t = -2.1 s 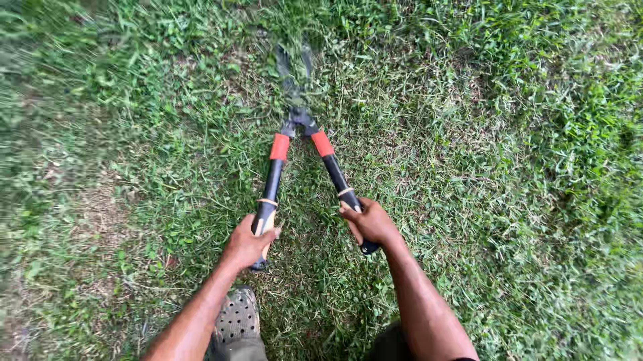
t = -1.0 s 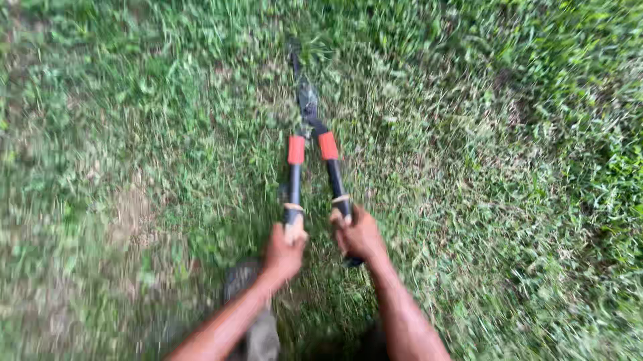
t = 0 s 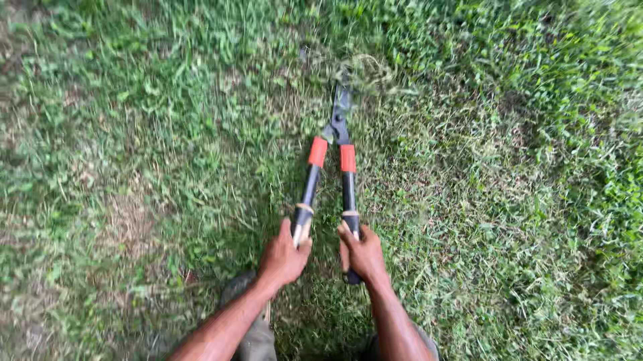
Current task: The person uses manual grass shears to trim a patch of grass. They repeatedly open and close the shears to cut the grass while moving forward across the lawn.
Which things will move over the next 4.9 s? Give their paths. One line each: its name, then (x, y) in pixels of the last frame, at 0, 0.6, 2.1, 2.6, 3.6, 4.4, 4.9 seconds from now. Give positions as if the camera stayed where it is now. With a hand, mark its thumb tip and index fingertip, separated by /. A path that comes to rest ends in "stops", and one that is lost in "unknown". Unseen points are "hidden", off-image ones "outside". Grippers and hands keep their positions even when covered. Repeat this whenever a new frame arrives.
red and black hedge shears: (335, 143) (344, 150) (332, 115) (333, 106) (299, 156) (262, 123) (249, 100)
left hand: (297, 244)/(282, 229) (304, 239)/(295, 228) (309, 211)/(298, 202) (308, 191)/(304, 178) (235, 280)/(227, 262) (281, 242)/(264, 229) (267, 233)/(250, 214)
right hand: (350, 236)/(356, 239) (368, 233)/(373, 233) (357, 197)/(362, 200) (350, 183)/(355, 188) (372, 251)/(370, 249) (310, 207)/(316, 202) (305, 194)/(315, 176)

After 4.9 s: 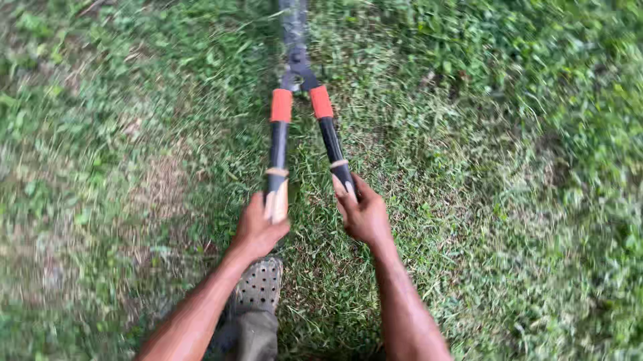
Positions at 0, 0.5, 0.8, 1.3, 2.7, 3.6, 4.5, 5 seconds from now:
red and black hedge shears: (299, 90) (316, 147) (329, 139) (314, 104) (252, 112) (241, 147) (233, 128) (254, 129)
left hand: (290, 222)/(276, 200) (253, 255)/(249, 231) (289, 252)/(285, 221) (250, 251)/(246, 228) (274, 239)/(260, 221) (255, 285)/(247, 261) (266, 259)/(256, 237) (210, 256)/(213, 236)
right hand: (335, 191)/(346, 176) (354, 248)/(360, 231) (362, 223)/(372, 206) (370, 222)/(378, 199) (284, 205)/(297, 181) (287, 242)/(300, 215) (275, 225)/(290, 196) (312, 223)/(323, 201)

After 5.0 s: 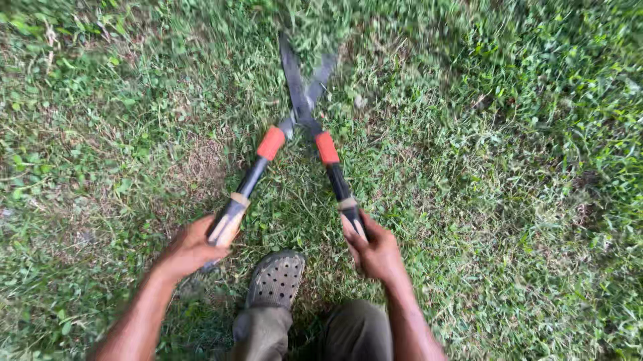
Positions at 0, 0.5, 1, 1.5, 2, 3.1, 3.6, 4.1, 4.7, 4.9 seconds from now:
red and black hedge shears: (300, 130) (295, 92) (290, 134) (283, 96) (275, 72) (309, 65) (332, 97) (336, 78) (365, 69) (374, 82)
left hand: (240, 250)/(244, 230) (290, 217)/(274, 199) (228, 276)/(232, 246) (284, 229)/(277, 212) (292, 206)/(287, 185) (321, 201)/(315, 187) (275, 213)/(280, 197) (305, 204)/(297, 187) (329, 195)/(321, 177) (312, 197)/(317, 174)
right hand: (344, 232)/(355, 210) (336, 188)/(349, 164) (364, 228)/(371, 204) (331, 194)/(338, 163) (308, 177)/(322, 138) (340, 173)/(356, 135) (367, 212)/(379, 180) (359, 184)/(373, 151) (373, 175)/(393, 146) (404, 192)/(417, 160)

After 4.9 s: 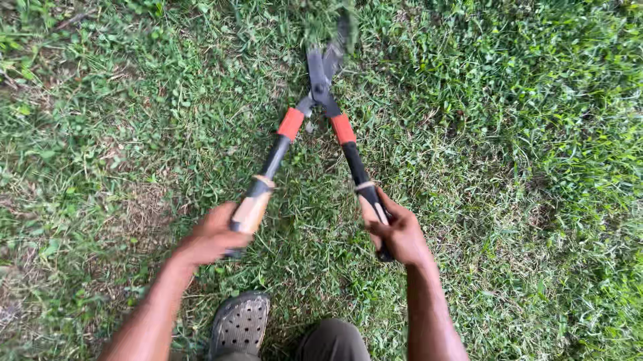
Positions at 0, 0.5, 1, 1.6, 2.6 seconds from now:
red and black hedge shears: (318, 110) (343, 118) (351, 125) (350, 167) (211, 111)
left hand: (263, 237)/(268, 209) (241, 245)/(247, 222) (297, 241)/(300, 218) (296, 289)/(288, 270) (175, 245)/(164, 229)
right hand: (360, 219)/(372, 183) (384, 250)/(399, 214) (368, 236)/(386, 201) (358, 280)/(363, 249) (279, 224)/(276, 189)

